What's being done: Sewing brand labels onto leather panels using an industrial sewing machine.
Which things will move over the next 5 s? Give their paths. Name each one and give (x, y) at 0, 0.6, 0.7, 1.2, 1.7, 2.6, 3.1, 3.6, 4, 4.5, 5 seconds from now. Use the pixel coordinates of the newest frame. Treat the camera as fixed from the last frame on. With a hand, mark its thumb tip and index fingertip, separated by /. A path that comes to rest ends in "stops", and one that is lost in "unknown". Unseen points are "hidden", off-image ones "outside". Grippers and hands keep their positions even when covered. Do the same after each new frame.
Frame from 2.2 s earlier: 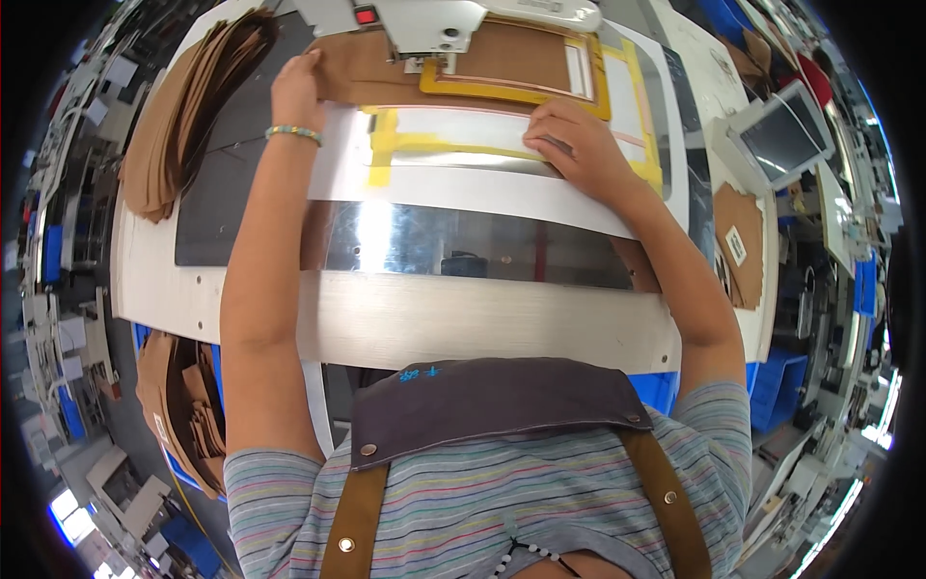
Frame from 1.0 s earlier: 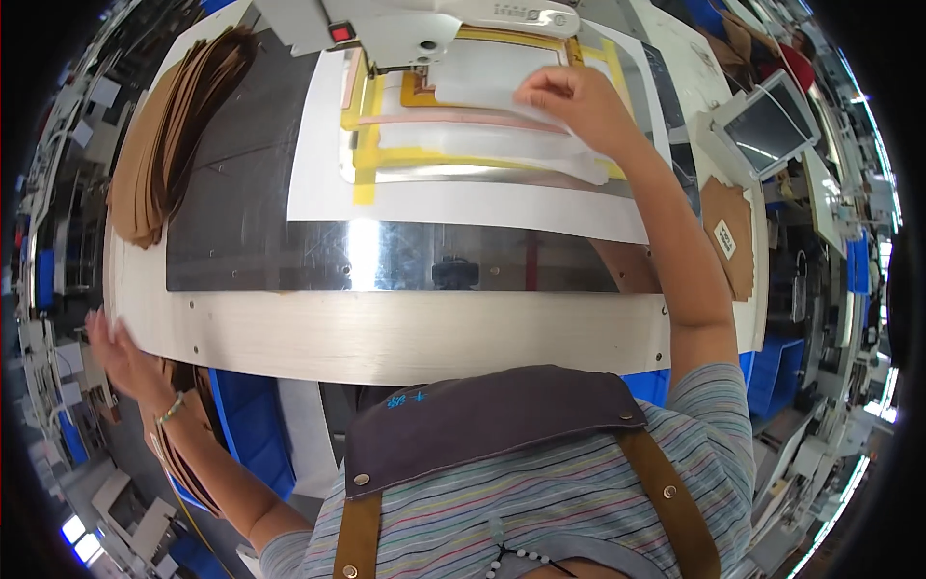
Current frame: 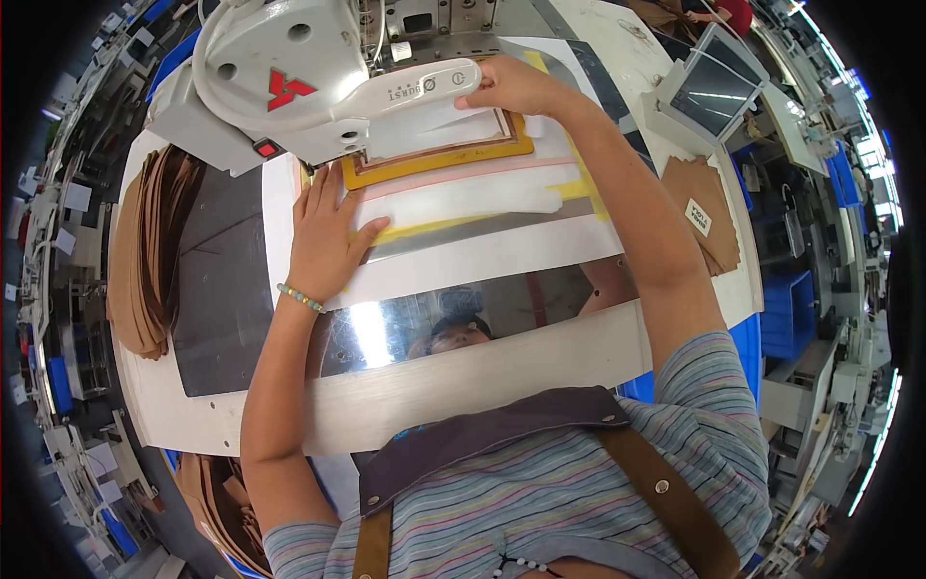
large brown panel: (129, 258) (129, 258) (129, 258) (129, 258) (129, 258) (129, 258) (129, 258) (136, 243) (119, 263) (251, 239) (252, 247)
left hand: (384, 220)/(356, 180) (387, 219)/(359, 179) (385, 219)/(357, 180) (383, 217)/(359, 180) (378, 215)/(358, 184) (389, 216)/(365, 182) (331, 211)/(308, 176) (141, 235)/(141, 234) (121, 248)/(119, 246) (251, 321)/(251, 291) (201, 372)/(199, 357)
right hand: (459, 107)/(459, 102) (420, 128)/(407, 130) (422, 123)/(408, 125) (415, 144)/(405, 146) (506, 133)/(502, 134) (439, 100)/(433, 107) (463, 129)/(439, 124) (491, 133)/(477, 129) (477, 136)/(464, 134) (388, 237)/(364, 225) (356, 271)/(355, 271)

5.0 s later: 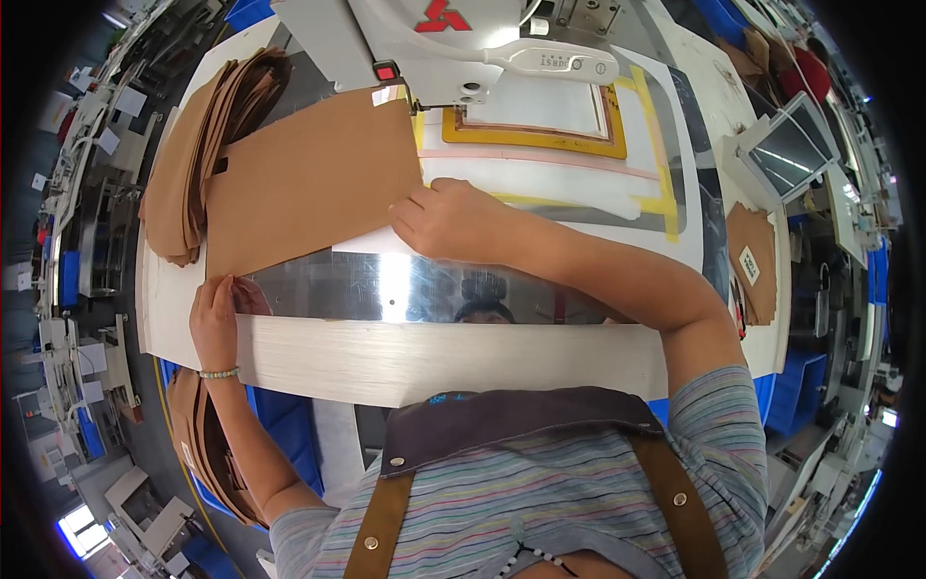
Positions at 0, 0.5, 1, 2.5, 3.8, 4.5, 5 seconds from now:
large brown panel: (315, 177) (320, 165) (428, 125) (547, 109) (594, 113) stops
small brown pocket piece with brand label: (751, 262) (751, 262) (751, 262) (751, 262) (748, 254) (533, 100) (544, 94)
left hand: (226, 291)/(227, 276) (236, 278)/(237, 260) (295, 200)/(310, 169) (408, 179)/(407, 140) (385, 174)/(395, 137) (400, 120)/(397, 108) (442, 121)/(459, 102)
right hand: (425, 224)/(424, 223) (440, 185)/(435, 184) (558, 172)/(556, 168) (650, 195)/(650, 168) (748, 256)/(751, 261) (528, 85)/(523, 82) (493, 138)/(473, 128)

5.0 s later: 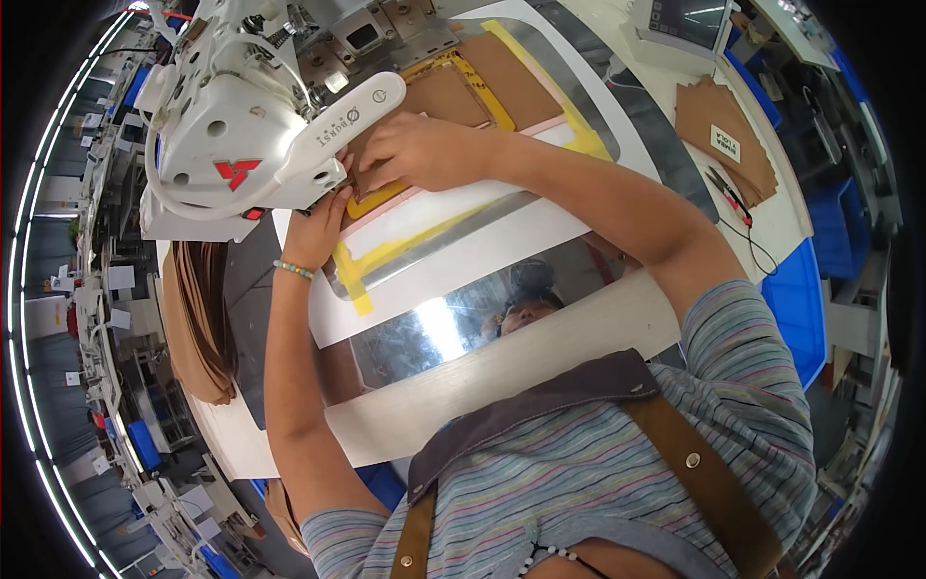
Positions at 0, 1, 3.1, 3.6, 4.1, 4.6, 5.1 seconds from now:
small brown pocket piece with brand label: (412, 113) (405, 134) (397, 128) (406, 123) (413, 163) (433, 180) (439, 187)
left hand: (348, 191)/(354, 164) (329, 184)/(330, 163) (320, 178)/(329, 153) (324, 191)/(321, 165) (308, 201)/(303, 186) (322, 252)/(325, 229) (379, 248)/(384, 210)
right hand: (394, 181)/(373, 183) (400, 147)/(393, 132) (387, 171)/(363, 182) (386, 174)/(366, 183) (380, 163)/(354, 169) (401, 184)/(377, 195) (515, 151)/(488, 134)

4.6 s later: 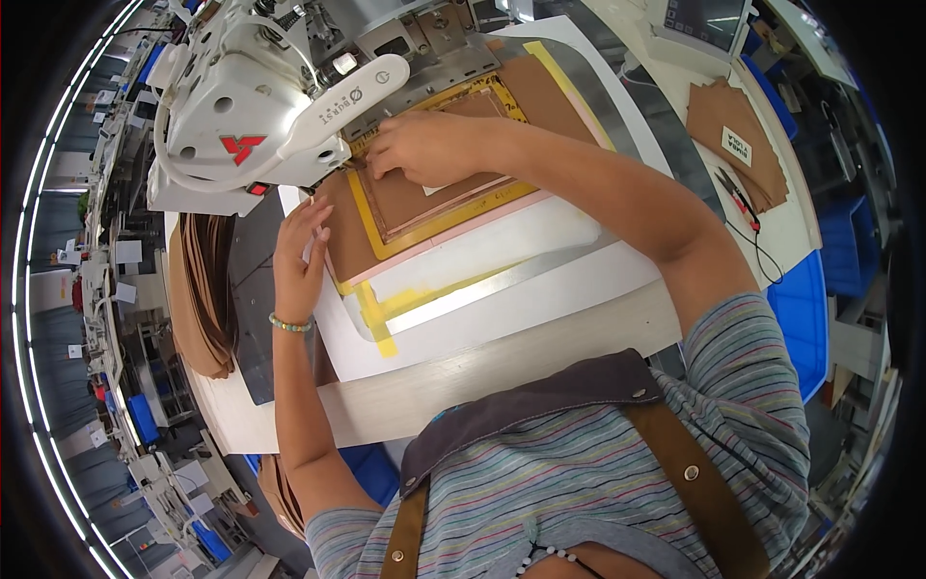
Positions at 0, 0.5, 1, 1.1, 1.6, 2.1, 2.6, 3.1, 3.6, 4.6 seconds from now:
small brown pocket piece with brand label: (438, 164) (442, 171) (439, 173) (434, 175) (417, 184) (383, 197) (352, 214) (325, 237) (318, 243) (314, 230)
left hand: (325, 230)/(329, 207) (381, 229)/(387, 191) (398, 220)/(403, 180) (396, 220)/(401, 181) (406, 215)/(411, 178) (413, 213)/(414, 179) (402, 215)/(395, 177) (385, 209)/(376, 178) (370, 272)/(372, 234) (374, 271)/(380, 226)
right hand: (407, 167)/(383, 177) (522, 139)/(495, 121) (521, 140)/(491, 118) (518, 140)/(490, 118) (502, 146)/(472, 124) (463, 164)/(439, 144) (428, 187)/(410, 165) (444, 205)/(428, 178) (425, 256)/(397, 242) (421, 259)/(389, 241)

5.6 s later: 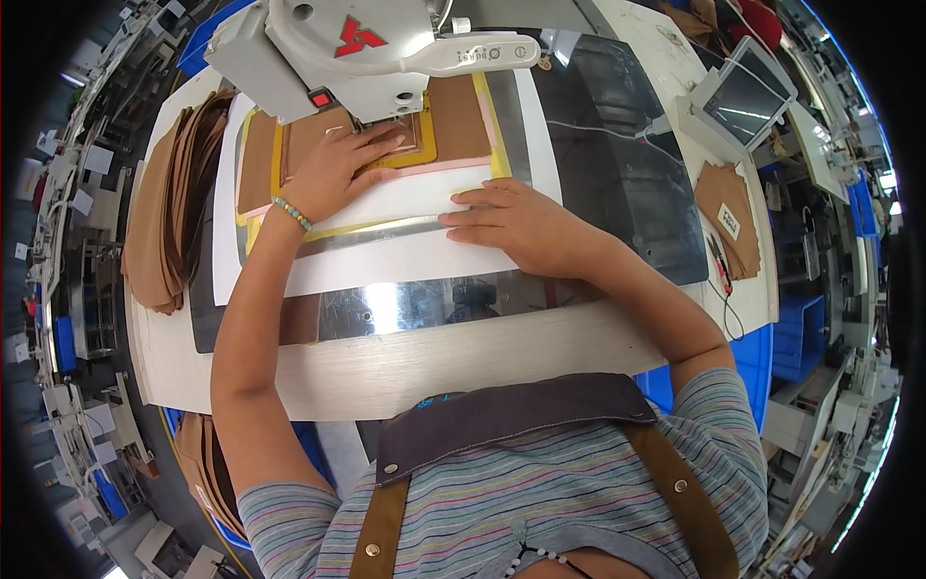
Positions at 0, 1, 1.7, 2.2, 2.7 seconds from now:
large brown panel: (352, 136) (352, 136) (429, 110) (400, 147) (161, 438)
small brown pocket piece with brand label: (349, 135) (346, 126) (430, 108) (414, 132) (169, 447)
left hand: (383, 172)/(399, 141) (258, 172)/(249, 147) (336, 138)/(325, 143) (344, 120)/(344, 128) (169, 515)/(168, 517)
right hand: (495, 238)/(454, 237) (473, 228)/(442, 214) (473, 178)/(478, 170) (513, 175)/(509, 161) (510, 162)/(505, 156)

